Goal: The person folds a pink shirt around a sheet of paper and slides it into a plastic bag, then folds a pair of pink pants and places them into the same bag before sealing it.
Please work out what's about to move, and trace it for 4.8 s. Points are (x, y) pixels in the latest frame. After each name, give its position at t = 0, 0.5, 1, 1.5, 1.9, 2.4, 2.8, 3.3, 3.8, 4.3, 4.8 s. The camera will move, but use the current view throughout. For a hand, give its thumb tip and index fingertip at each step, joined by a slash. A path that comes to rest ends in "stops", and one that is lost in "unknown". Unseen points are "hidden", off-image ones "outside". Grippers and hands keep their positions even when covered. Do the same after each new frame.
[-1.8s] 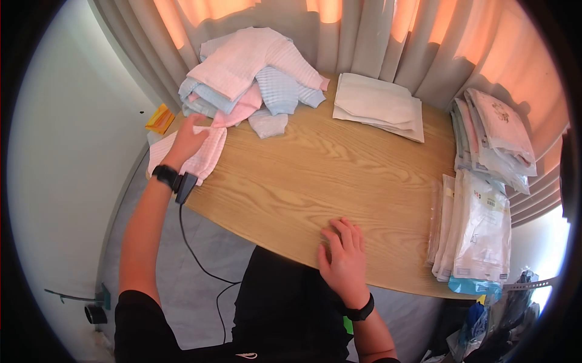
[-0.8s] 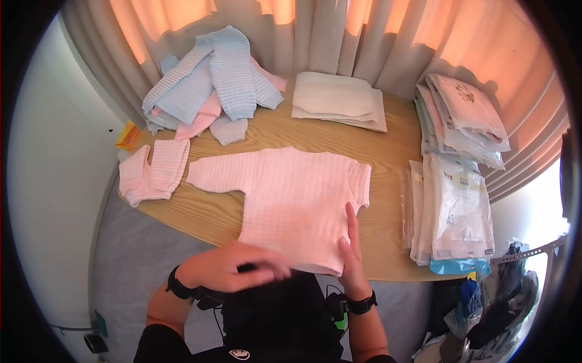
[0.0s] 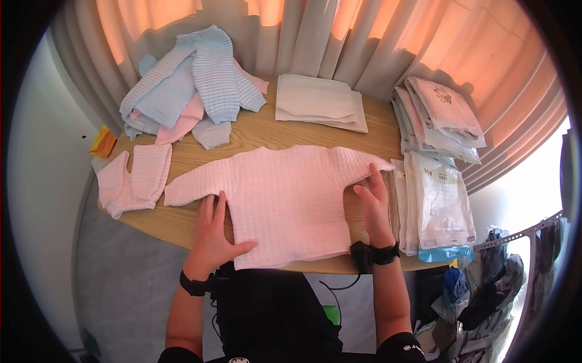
pink knit baby shirt: (287, 205) (285, 202) (285, 202) (285, 202) (285, 202) (285, 202) (285, 202) (285, 202) (285, 202) (289, 231) (285, 190)
white paper sheet: (316, 97) (316, 97) (314, 98) (305, 85) (281, 170) (289, 168) (278, 184) stops
left hand: (254, 243)/(224, 192) (241, 218)/(214, 189) (237, 217)/(212, 190) (237, 217)/(211, 190) (238, 219)/(215, 190) (238, 219)/(221, 190) (235, 222)/(223, 192) (237, 226)/(233, 205) (243, 227)/(235, 206) (244, 227)/(236, 206) (238, 221)/(210, 190)
right hand: (358, 187)/(369, 164) (333, 152)/(339, 125) (330, 122)/(327, 106) (341, 86)/(336, 78) (304, 135)/(296, 122) (308, 211)/(301, 179) (311, 217)/(297, 205) (308, 225)/(295, 214) (363, 197)/(370, 178) (333, 200)/(341, 167) (306, 228)/(301, 197)

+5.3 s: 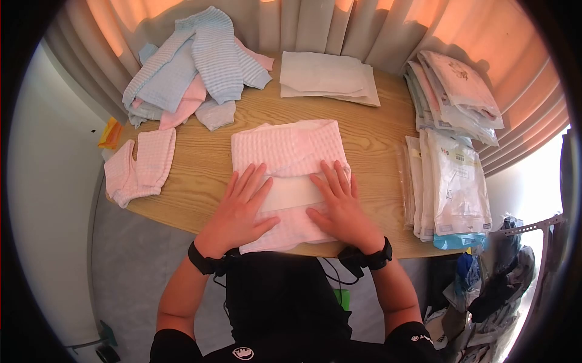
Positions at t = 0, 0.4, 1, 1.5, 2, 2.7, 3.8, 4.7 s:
pink knit baby shirt: (291, 171) (292, 171) (288, 171) (285, 170) (283, 168) (291, 181) (292, 178) (296, 185)
white paper sheet: (293, 191) (291, 191) (290, 191) (283, 191) (280, 189) (293, 201) hidden hidden
right hand: (315, 210)/(317, 176) (314, 209)/(312, 175) (315, 207)/(311, 176) (307, 210)/(295, 183) (300, 206)/(291, 178) (344, 254)/(347, 215) (350, 205)/(359, 193) (451, 249)/(451, 221)

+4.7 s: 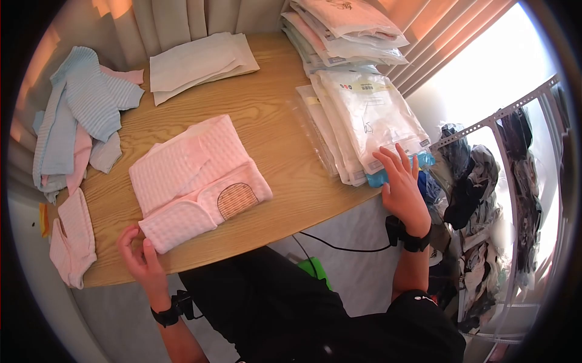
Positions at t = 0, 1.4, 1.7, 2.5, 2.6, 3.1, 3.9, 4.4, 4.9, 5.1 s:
pink knit baby shirt: (198, 181) (198, 181) (198, 181) (213, 232) (234, 234) (264, 266) (276, 258) (268, 255) (257, 252) (257, 252)
frosted plastic bag with yellow label: (375, 118) (379, 106) (165, 95) (120, 172) (120, 174) (138, 179) (155, 191) (157, 195) (162, 186) (162, 182)
left hand: (147, 239)/(138, 228) (149, 239)/(140, 230) (154, 242)/(134, 229) (143, 236)/(111, 224) (142, 236)/(111, 226) (173, 228)/(152, 209) (190, 236)/(177, 218) (232, 257)/(235, 234) (189, 250)/(181, 230) (193, 255)/(181, 228)
right hand: (394, 183)/(381, 155) (467, 173)/(477, 170) (275, 83)/(281, 79) (247, 216)/(248, 188) (270, 228)/(275, 204) (298, 267)/(288, 258) (313, 252)/(301, 239) (295, 259)/(285, 250) (289, 263)/(278, 252) (290, 263)/(279, 253)

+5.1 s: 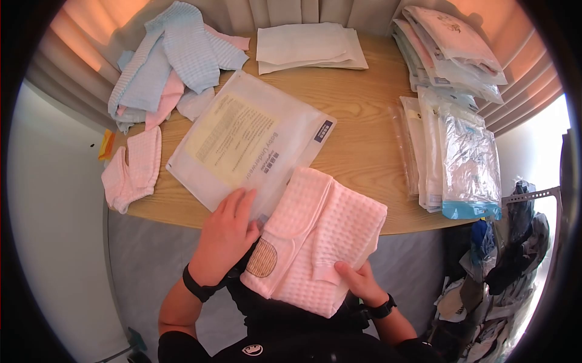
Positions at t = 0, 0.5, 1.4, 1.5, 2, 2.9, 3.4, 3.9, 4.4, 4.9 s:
pink knit baby shirt: (316, 240) (318, 239) (333, 215) (331, 216) hidden hidden hidden hidden hidden hidden
pink knit baby pants: (132, 172) (132, 172) (132, 172) (132, 172) (132, 172) (132, 172) (189, 210) (181, 235) (213, 205) (239, 206)
frosted plastic bag with yellow label: (249, 145) (251, 145) (269, 173) (278, 179) (317, 157) (309, 156) stops
left hand: (254, 221)/(254, 193) (247, 208)/(249, 197) (269, 255)/(282, 236) (281, 267)/(294, 246) (275, 245)/(270, 222) (177, 249)/(157, 239) (160, 233)/(160, 224) (148, 253)/(133, 236) (228, 280)/(208, 241) (234, 257)/(226, 239)
right hand: (340, 262)/(334, 249) (344, 259)/(336, 244) (339, 232)/(333, 219) (333, 230)/(327, 218) (329, 190)/(329, 168) (230, 253)/(224, 237) (203, 231)/(199, 232) (207, 257)/(199, 237) (236, 259)/(224, 218) (255, 230)/(252, 202)

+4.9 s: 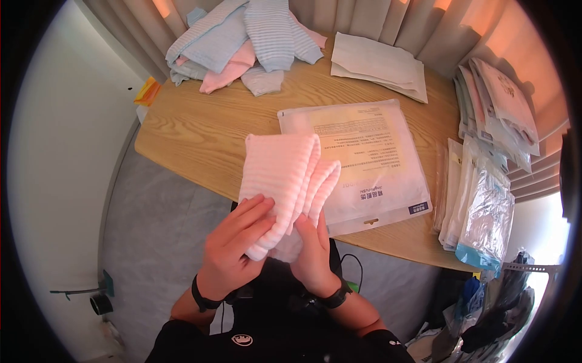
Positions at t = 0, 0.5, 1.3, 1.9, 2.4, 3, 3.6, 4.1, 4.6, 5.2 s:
pink knit baby pants: (284, 189) (284, 199) (333, 227) (408, 257) (387, 265) (362, 271) (340, 238) (349, 224) (344, 203) hidden
frosted plastic bag with yellow label: (358, 166) (358, 166) (358, 166) (355, 162) (364, 163) (356, 191) (338, 188) (340, 177) (339, 169) (344, 174)
left hand: (269, 236)/(273, 214) (275, 240)/(266, 230) (311, 264)/(288, 216) (345, 228)/(365, 203) (346, 193)/(356, 180) (338, 234)/(360, 231) (330, 287)/(343, 283) (382, 232)/(385, 222) (352, 230)/(350, 198) (350, 226)/(349, 211)
right hand: (300, 215)/(300, 189) (305, 215)/(296, 197) (358, 241)/(350, 212) (416, 265)/(420, 249) (400, 271)/(408, 241) (385, 248)/(383, 228) (385, 211)/(371, 198) (399, 192)/(376, 177) (397, 178)/(369, 154) (377, 167)/(370, 151)

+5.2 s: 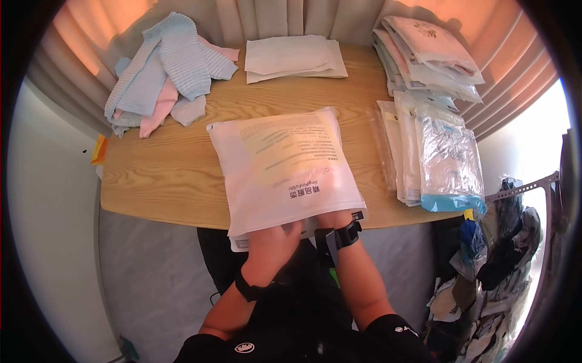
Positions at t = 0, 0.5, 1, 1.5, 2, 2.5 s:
frosted plastic bag with yellow label: (287, 171) (286, 169) (287, 165) (288, 169) (297, 181) (297, 181)
left hand: (300, 216)/(294, 203) (327, 200)/(322, 183) (325, 183)/(320, 169) (294, 187)/(288, 173) (242, 204)/(250, 190) (255, 211)/(255, 198)
right hand: (304, 153)/(297, 141) (314, 165)/(301, 150) (332, 166)/(306, 157) (328, 171)/(313, 156) (309, 214)/(307, 197) (278, 221)/(274, 208)

